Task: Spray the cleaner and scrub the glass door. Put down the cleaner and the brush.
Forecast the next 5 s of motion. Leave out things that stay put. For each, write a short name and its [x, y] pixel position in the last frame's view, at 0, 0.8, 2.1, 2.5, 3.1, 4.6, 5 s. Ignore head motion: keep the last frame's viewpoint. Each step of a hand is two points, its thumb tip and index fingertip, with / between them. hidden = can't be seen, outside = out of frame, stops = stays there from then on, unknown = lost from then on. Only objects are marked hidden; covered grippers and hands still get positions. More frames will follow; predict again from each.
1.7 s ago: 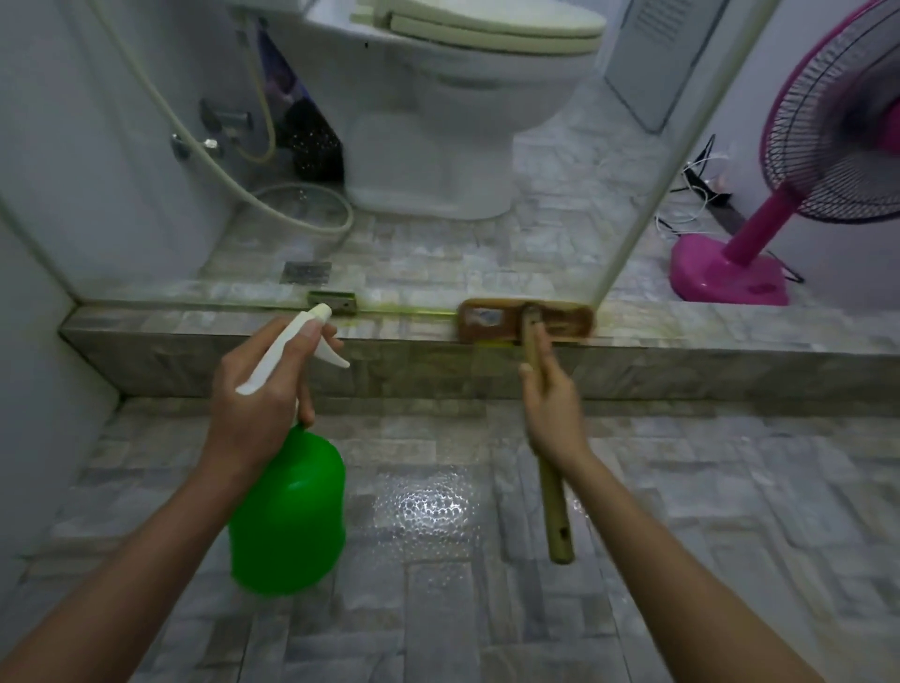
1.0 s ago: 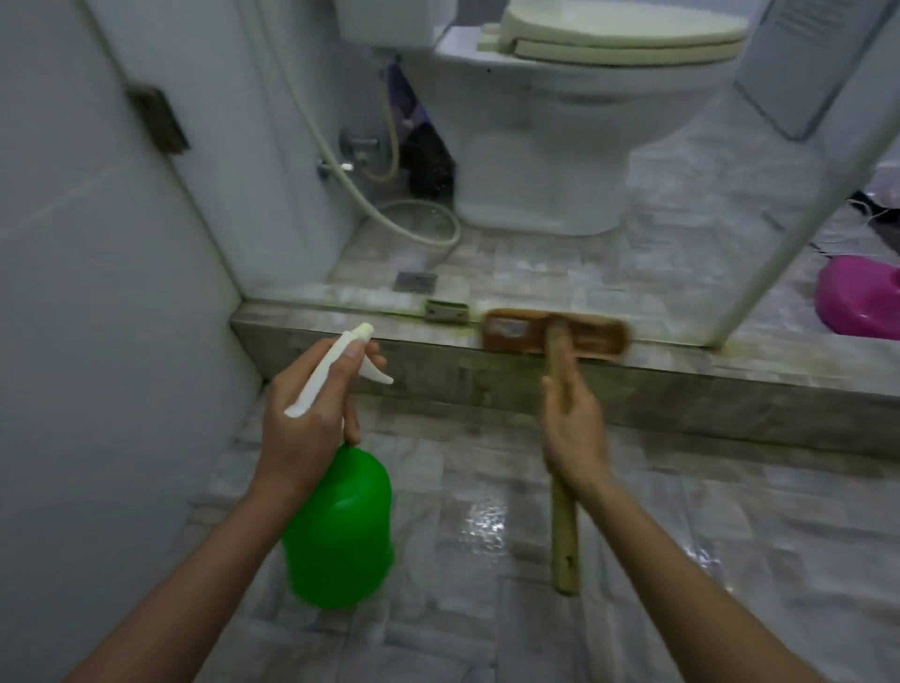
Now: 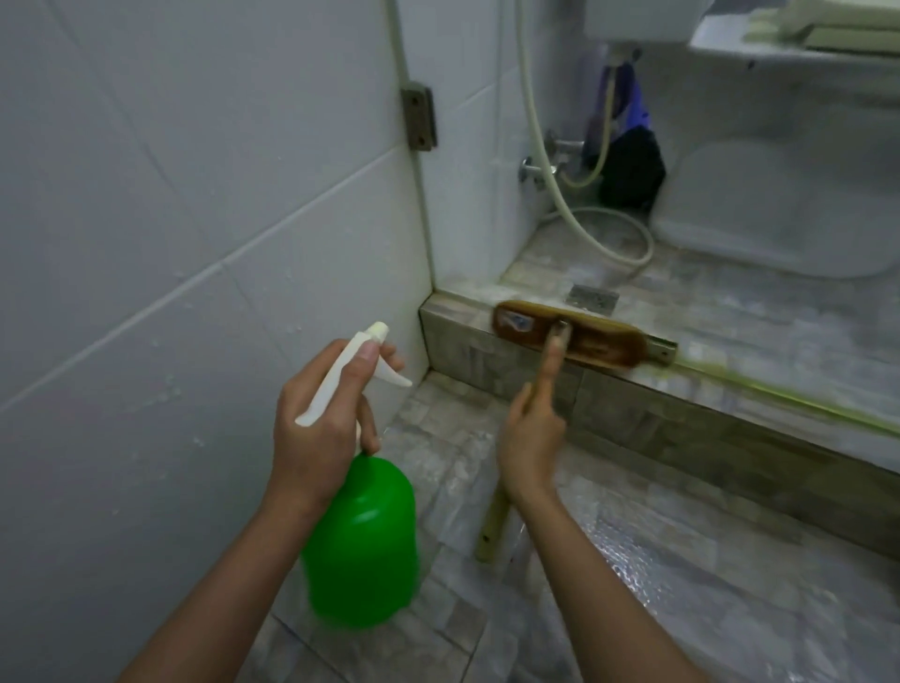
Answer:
green spray bottle: [360, 524] [464, 566] [549, 556] [769, 312] hidden hidden hidden
wooden-handled scrub brush: [560, 352] [779, 429] [819, 445] [898, 442] [849, 329] hidden hidden
left hand: [366, 337]/[398, 342] [492, 372]/[517, 379] [563, 401]/[578, 406] [583, 421]/[570, 383] unknown
right hand: [527, 387]/[566, 341] [750, 464]/[794, 407] [791, 489]/[846, 427] [892, 480]/outside outside/[804, 339] unknown

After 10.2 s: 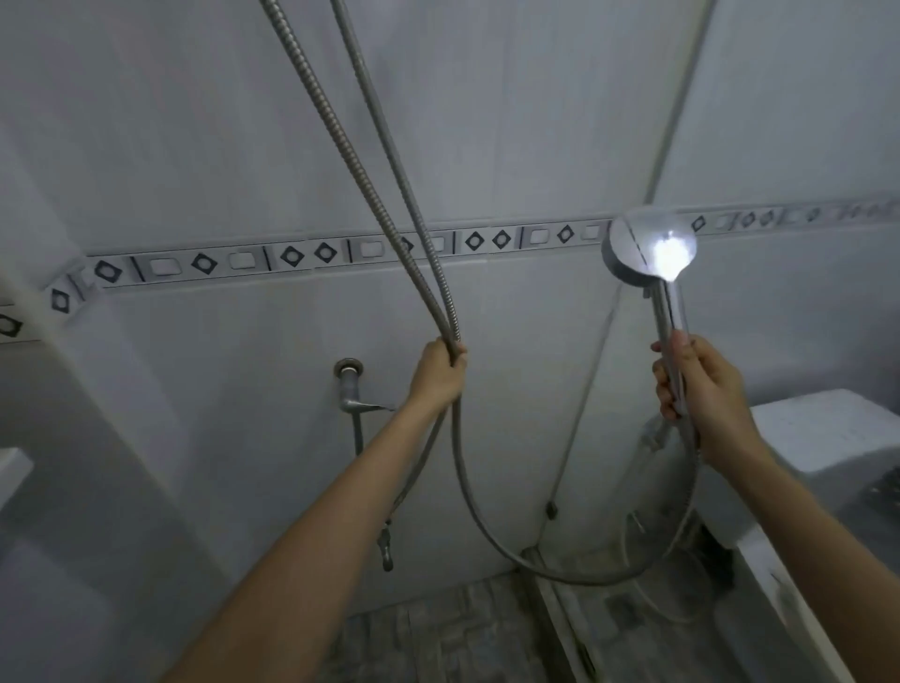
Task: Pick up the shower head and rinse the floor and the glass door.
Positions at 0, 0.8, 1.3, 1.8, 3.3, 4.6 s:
chrome shower head: [657, 270] outside outside hidden hidden hidden
flexible metal shower hose: [456, 366] [583, 298] [601, 78] outside outside outside
left hand: [460, 354]/[461, 351] [631, 306]/[634, 314] [636, 86]/[633, 78] outside outside unknown
right hand: [683, 325]/[653, 346] outside outside outside unknown

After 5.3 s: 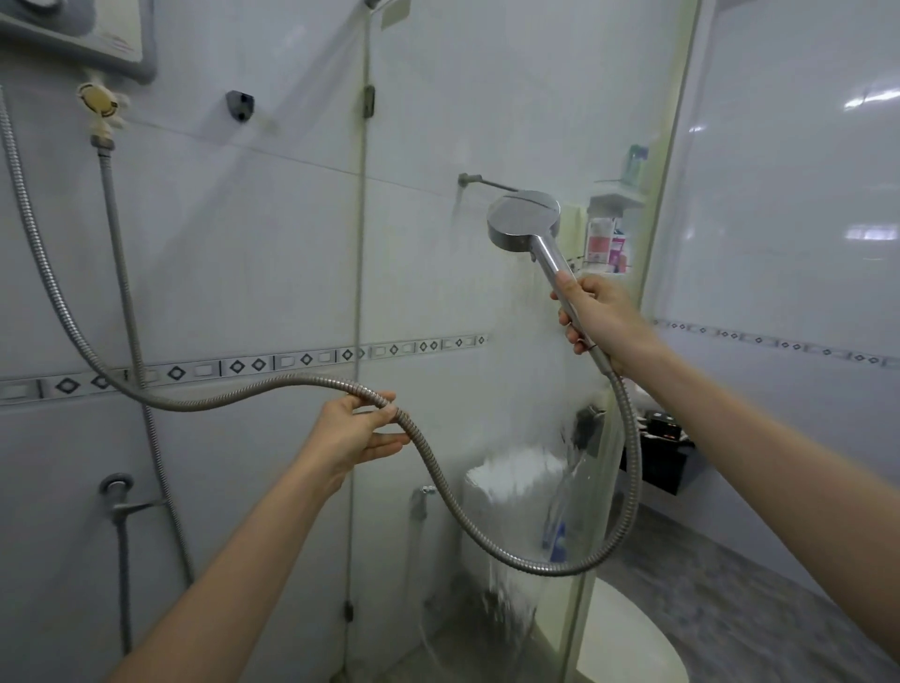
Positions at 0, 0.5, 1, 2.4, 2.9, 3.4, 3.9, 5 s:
chrome shower head: [533, 235] [462, 257] [416, 277] [478, 433] [538, 469] [542, 576] outside outside
flexible metal shower hose: [366, 394] [331, 403] [301, 452] outside outside outside outside outside
left hand: [395, 409]/[397, 399] [357, 418]/[360, 408] [326, 463]/[329, 451] outside outside outside outside outside
right hand: [559, 269]/[553, 297] [480, 288]/[477, 310] [427, 311]/[423, 325] [486, 482]/[482, 491] [556, 530]/[551, 540] [574, 647]/[566, 657] outside outside

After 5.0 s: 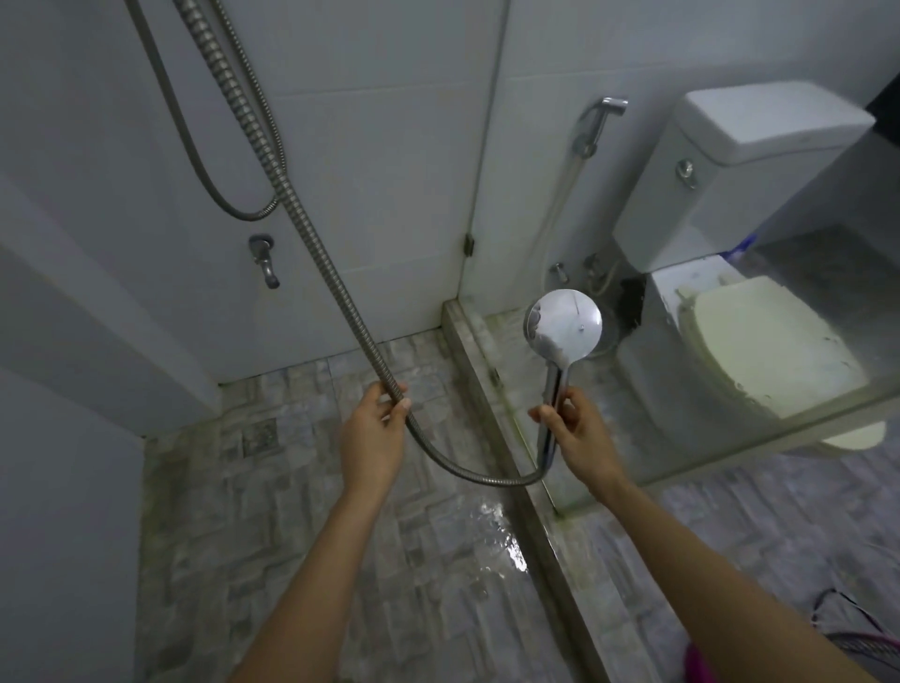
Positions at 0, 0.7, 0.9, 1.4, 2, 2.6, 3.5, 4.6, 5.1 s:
chrome shower head: [561, 344] [511, 249] [505, 239] [517, 248] [570, 446] [557, 565] [517, 492] [390, 546] [316, 595]
flexible metal shower hose: [392, 391] [358, 379] [352, 382] [340, 390] [300, 425] [279, 457] [260, 473] [164, 512] outside
left hand: [404, 398]/[405, 389] [374, 387]/[375, 377] [367, 393]/[369, 380] [355, 400]/[356, 391] [312, 425]/[314, 417] [296, 462]/[293, 450] [275, 479]/[270, 463] [178, 514]/[170, 505] [13, 650]/[6, 639]
right hand: [542, 409]/[545, 406] [491, 311]/[498, 308] [483, 300]/[490, 296] [486, 308]/[494, 300] [502, 472]/[516, 461] [487, 552]/[497, 554] [457, 499]/[464, 496] [344, 557]/[342, 555] [268, 627]/[264, 635]

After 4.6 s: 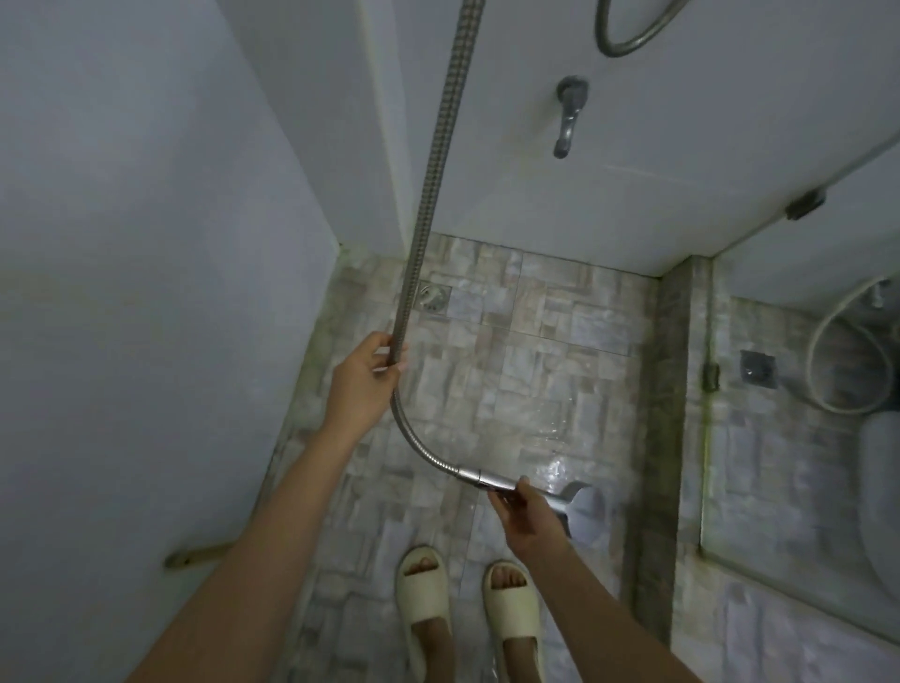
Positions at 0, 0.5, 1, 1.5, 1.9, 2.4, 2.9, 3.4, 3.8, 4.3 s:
chrome shower head: [565, 507] [487, 510] [420, 457] [338, 501] [264, 583] [277, 487] [284, 408] [308, 288] [273, 165] [260, 60]
flexible metal shower hose: [395, 355] [250, 414] [10, 460] outside outside outside outside [7, 379] [59, 316] [64, 255]
left hand: [404, 363]/[403, 352] [265, 416]/[263, 404] [46, 432]/[40, 452] outside outside outside outside [39, 373]/[34, 378] [82, 310]/[90, 322] [76, 238]/[96, 254]
right hand: [510, 482]/[513, 482] [432, 506]/[427, 512] [353, 496]/[359, 492] [253, 562]/[268, 549] [169, 645]/[179, 636] [187, 561]/[207, 546] [210, 482]/[227, 469] [257, 363]/[274, 353] [256, 255]/[265, 236] [255, 163]/[268, 152]

